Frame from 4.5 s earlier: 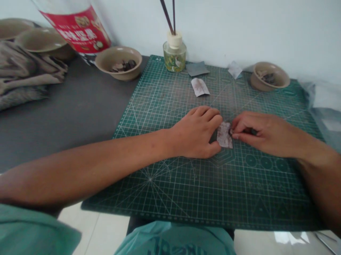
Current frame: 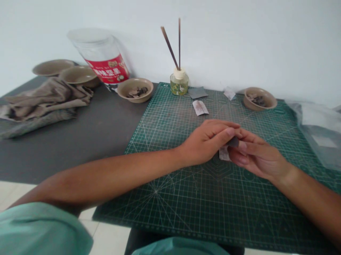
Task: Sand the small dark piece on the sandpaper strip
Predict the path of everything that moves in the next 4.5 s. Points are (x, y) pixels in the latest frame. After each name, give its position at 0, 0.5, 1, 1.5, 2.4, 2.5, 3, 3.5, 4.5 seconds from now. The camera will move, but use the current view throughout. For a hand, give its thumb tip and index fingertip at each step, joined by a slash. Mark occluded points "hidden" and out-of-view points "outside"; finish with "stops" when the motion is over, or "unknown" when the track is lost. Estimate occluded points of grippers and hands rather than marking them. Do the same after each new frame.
worn narrow sandpaper strip: (224, 151) (224, 151) (224, 151) (224, 151) (224, 151) (224, 151) (224, 151) (224, 151) (223, 130)
whitish sandpaper piece: (200, 108) (200, 108) (200, 108) (200, 108) (200, 108) (200, 108) (201, 108) (206, 125) (218, 159)
left hand: (237, 133)/(243, 140) (243, 150)/(242, 144) (240, 140)/(240, 146) (215, 109)/(220, 115) (221, 116)/(226, 127) (221, 117)/(226, 127) (198, 113)/(201, 102) (202, 130)/(202, 126) (208, 150)/(220, 154)

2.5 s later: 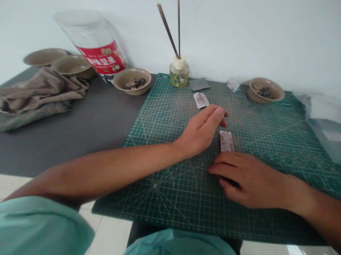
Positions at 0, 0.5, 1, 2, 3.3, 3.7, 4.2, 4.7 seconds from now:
small dark round piece: hidden (244, 135) (238, 131) hidden (219, 149) (219, 147) (222, 146) (221, 152)
worn narrow sandpaper strip: (226, 142) (226, 142) (226, 142) (225, 123) (222, 124) stops
whitish sandpaper piece: (201, 101) (203, 100) (208, 118) (220, 153) stops
left hand: (224, 108)/(229, 119) (199, 106)/(202, 94) (203, 124)/(203, 119) (209, 144)/(222, 149) (212, 161)/(211, 145) (212, 164)/(212, 146) (218, 159)/(214, 145) (217, 158)/(212, 146)
right hand: (222, 178)/(212, 178) (248, 135)/(233, 133) (242, 131)/(229, 130) (231, 139)/(225, 136) (223, 154)/(217, 152) (224, 152)/(216, 153) (228, 151)/(219, 154) (226, 156)/(221, 160)

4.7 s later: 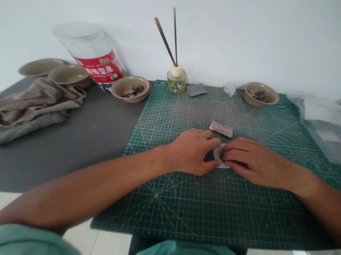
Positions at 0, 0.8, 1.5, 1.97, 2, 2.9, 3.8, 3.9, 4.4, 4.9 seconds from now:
right hand: (227, 161)/(221, 165) (226, 161)/(223, 166) (230, 158)/(224, 163) (225, 161)/(224, 167) (225, 161)/(224, 167) (227, 162)/(224, 166) (227, 159)/(224, 162) (227, 157)/(224, 161) (226, 162)/(225, 168) (227, 158)/(228, 162)

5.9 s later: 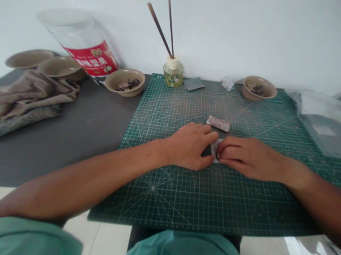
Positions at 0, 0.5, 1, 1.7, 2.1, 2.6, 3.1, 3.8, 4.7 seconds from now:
small dark round piece: (218, 156) (216, 144) (223, 148) (222, 144) (222, 150) (218, 153) (221, 142) (220, 144) (222, 153)
right hand: (223, 155)/(222, 161) (223, 150)/(221, 155) (224, 152)/(223, 158) (223, 150)/(222, 154) (224, 153)/(224, 157) (224, 153)/(224, 159) (224, 149)/(224, 154) (224, 151)/(222, 156) (225, 153)/(226, 159)

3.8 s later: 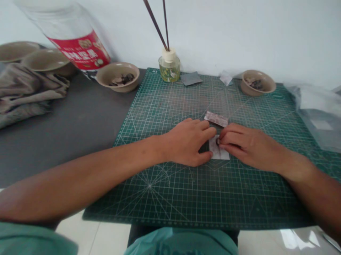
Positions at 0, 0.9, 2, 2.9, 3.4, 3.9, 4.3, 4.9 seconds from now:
small dark round piece: (218, 142) (221, 151) (223, 146) (216, 149) (218, 148) (216, 142) (217, 142) (217, 153)

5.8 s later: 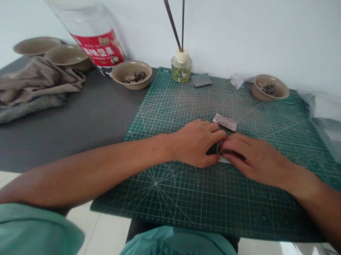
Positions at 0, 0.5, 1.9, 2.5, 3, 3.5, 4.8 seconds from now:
small dark round piece: (221, 149) (227, 144) (228, 148) (228, 148) (227, 148) (226, 150) (226, 143)

